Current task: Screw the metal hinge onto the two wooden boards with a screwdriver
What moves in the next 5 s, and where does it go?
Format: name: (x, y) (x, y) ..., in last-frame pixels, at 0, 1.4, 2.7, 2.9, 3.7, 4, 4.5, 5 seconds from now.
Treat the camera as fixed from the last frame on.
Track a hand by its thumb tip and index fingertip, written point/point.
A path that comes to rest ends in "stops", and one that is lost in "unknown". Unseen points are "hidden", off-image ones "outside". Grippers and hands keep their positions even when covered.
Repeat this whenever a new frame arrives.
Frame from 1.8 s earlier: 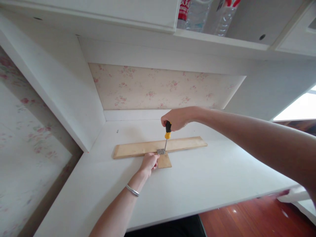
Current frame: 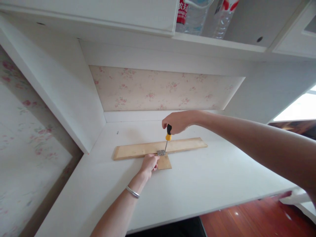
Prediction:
yellow and black screwdriver: (168, 136) (169, 135) (189, 141) (190, 141) (188, 143) (187, 143) (185, 143) (183, 143)
left hand: (160, 157)/(158, 160) (160, 157)/(159, 159) (167, 152)/(170, 157) (167, 151)/(169, 156) (162, 138)/(157, 145) (128, 133)/(125, 135) (120, 132)/(116, 134) (120, 131)/(119, 133)
right hand: (170, 135)/(165, 130) (176, 128)/(168, 131) (194, 144)/(193, 141) (195, 144)/(194, 141) (194, 145)/(193, 143) (193, 144)/(192, 143) (191, 144)/(191, 143) (190, 144)/(189, 143)

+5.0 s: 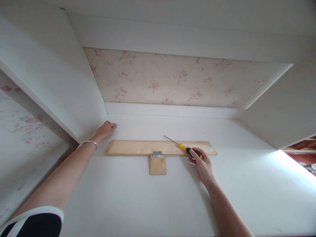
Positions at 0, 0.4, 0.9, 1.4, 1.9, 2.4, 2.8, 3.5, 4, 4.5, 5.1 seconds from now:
yellow and black screwdriver: (184, 147) (185, 148) (185, 148) (185, 148) (201, 146) (182, 138) (168, 136) (163, 139) stops
left hand: (115, 125)/(116, 126) (118, 128)/(117, 129) (116, 127)/(117, 124) (116, 126)/(117, 124) (129, 147)/(129, 146) (154, 158)/(149, 167) (154, 158)/(150, 165) (154, 157)/(153, 163) stops
right hand: (192, 151)/(193, 149) (192, 151)/(193, 149) (192, 152)/(192, 149) (191, 153)/(192, 149) (213, 147)/(214, 143) (194, 123)/(190, 123) (176, 120)/(174, 120) (170, 124)/(169, 125) (168, 125)/(168, 125) (164, 126)/(167, 123) (161, 133)/(165, 121)

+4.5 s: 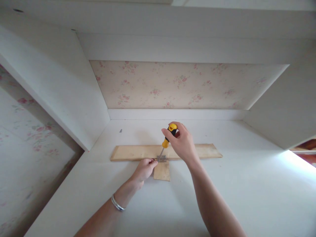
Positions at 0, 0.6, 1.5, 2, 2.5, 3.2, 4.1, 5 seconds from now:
right hand: (167, 130)/(169, 126) (165, 137)/(167, 125) (164, 138)/(165, 122) (162, 137)/(166, 123) (164, 139)/(163, 123) (163, 133)/(172, 124) (163, 139)/(164, 123) (161, 141)/(160, 126)

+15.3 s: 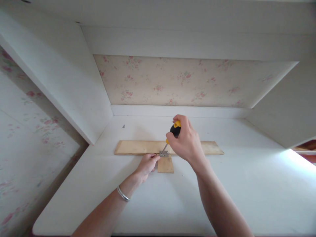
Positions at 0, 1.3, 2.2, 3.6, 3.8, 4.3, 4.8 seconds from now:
yellow and black screwdriver: (172, 135) (152, 130) (161, 130) (164, 128) (170, 131) (211, 155) (215, 178)
left hand: (162, 156)/(159, 161) (158, 159)/(154, 163) (158, 159)/(155, 163) (159, 159)/(157, 164) (160, 158)/(158, 165) (158, 159)/(158, 159) (162, 156)/(165, 156)
right hand: (172, 132)/(173, 120) (156, 139)/(156, 129) (154, 121)/(161, 118) (175, 125)/(165, 125) (183, 133)/(172, 128) (223, 167)/(224, 157) (226, 191)/(227, 181)

